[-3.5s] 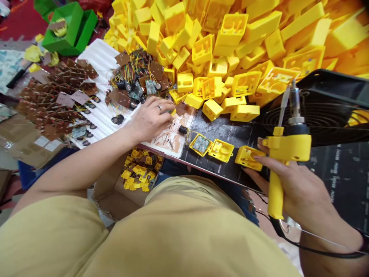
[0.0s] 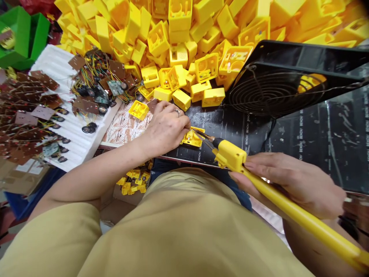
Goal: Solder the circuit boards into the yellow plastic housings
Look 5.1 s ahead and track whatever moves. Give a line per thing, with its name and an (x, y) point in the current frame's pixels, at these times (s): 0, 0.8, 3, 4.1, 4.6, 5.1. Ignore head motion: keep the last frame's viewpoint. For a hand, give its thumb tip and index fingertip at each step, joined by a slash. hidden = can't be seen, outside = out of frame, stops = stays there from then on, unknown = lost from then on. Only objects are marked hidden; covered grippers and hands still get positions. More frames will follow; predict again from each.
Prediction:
yellow soldering gun: (232, 156) hidden (234, 129) (228, 129) (232, 146) (236, 167)
yellow plastic housing: (194, 138) (194, 137) (178, 145) (155, 144) hidden hidden
yellow plastic housing: hidden hidden (209, 149) (199, 144) (196, 143) (196, 144)
left hand: (188, 127)/(184, 129) (186, 127)/(183, 130) (172, 149)/(175, 129) (153, 122)/(160, 125) (182, 135)/(183, 137) (184, 136)/(183, 139)

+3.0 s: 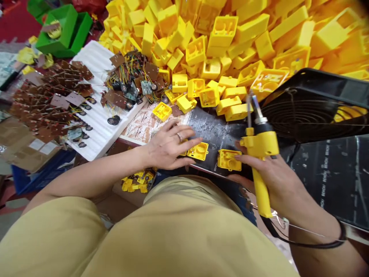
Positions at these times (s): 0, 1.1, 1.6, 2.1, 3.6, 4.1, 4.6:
yellow soldering gun: (261, 145) (254, 144) (257, 161) (261, 183) hidden hidden (272, 191)
yellow plastic housing: (198, 151) (178, 145) hidden hidden hidden hidden hidden
yellow plastic housing: (229, 160) (219, 154) (216, 152) stops
left hand: (192, 153)/(198, 135) (181, 124)/(185, 128) (204, 142)/(203, 143) (205, 143)/(203, 146) (206, 144)/(204, 146) (206, 142)/(203, 146) (206, 148)/(201, 152)
right hand: (231, 172)/(233, 156) (223, 163)/(223, 154) unknown

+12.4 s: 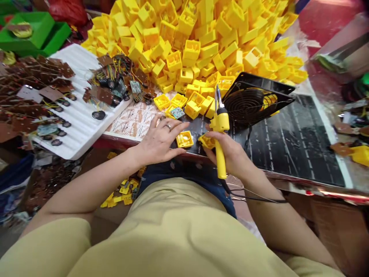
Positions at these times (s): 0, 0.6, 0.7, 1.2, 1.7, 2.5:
yellow soldering gun: (220, 123) (211, 122) (199, 122) (221, 108) (208, 92) (205, 106)
yellow plastic housing: (184, 139) (165, 133) (167, 134) stops
yellow plastic housing: (208, 141) (184, 138) (182, 137) (191, 129) (189, 128) (184, 125)
yellow plastic housing: hidden (200, 139) (195, 139) (207, 129) hidden hidden
small green circuit board: (177, 113) (177, 113) (177, 113) (172, 109) (180, 124) (179, 142)
left hand: (185, 149)/(188, 124) (169, 141)/(169, 127) (172, 142)/(171, 127) (161, 104)/(160, 107) (160, 113)/(164, 101) (158, 129)/(164, 129)
right hand: (204, 148)/(203, 137) (191, 150)/(191, 134) (187, 148)/(186, 134) (196, 136)/(200, 120) (183, 124)/(193, 110) (180, 138)/(187, 127)

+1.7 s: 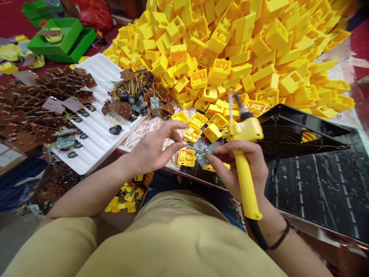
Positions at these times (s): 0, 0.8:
yellow soldering gun: (243, 132) (240, 150)
small green circuit board: (203, 158) (199, 177)
left hand: (183, 145)/(189, 132) (177, 159)/(183, 156)
right hand: (207, 159)/(222, 148) (203, 177)/(215, 170)

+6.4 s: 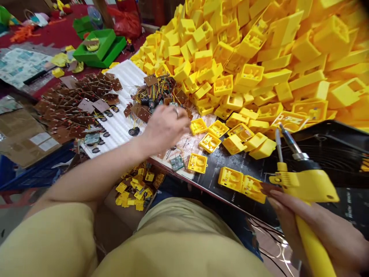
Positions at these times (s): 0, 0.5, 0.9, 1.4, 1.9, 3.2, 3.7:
yellow soldering gun: hidden hidden (342, 138) (302, 116) (315, 126) (260, 163) hidden
yellow plastic housing: (197, 163) (197, 163) (197, 163) (197, 163) (197, 163) (197, 163) (214, 169)
yellow plastic housing: (231, 179) (231, 179) (231, 179) (231, 179) (231, 179) (229, 176) (254, 186)
yellow plastic housing: (254, 189) (254, 189) (254, 189) (254, 189) (254, 189) (245, 187) hidden
small green circuit board: (189, 91) (212, 63) (245, 132) (252, 139) (256, 147) hidden hidden
small green circuit board: hidden hidden hidden (195, 86) hidden (188, 126) (188, 126)
left hand: (193, 135)/(191, 128) (206, 71)/(195, 76) (229, 127)/(227, 131) (196, 87)/(188, 92) (213, 132)/(220, 123) (202, 157)/(204, 156) (203, 161)/(202, 163)

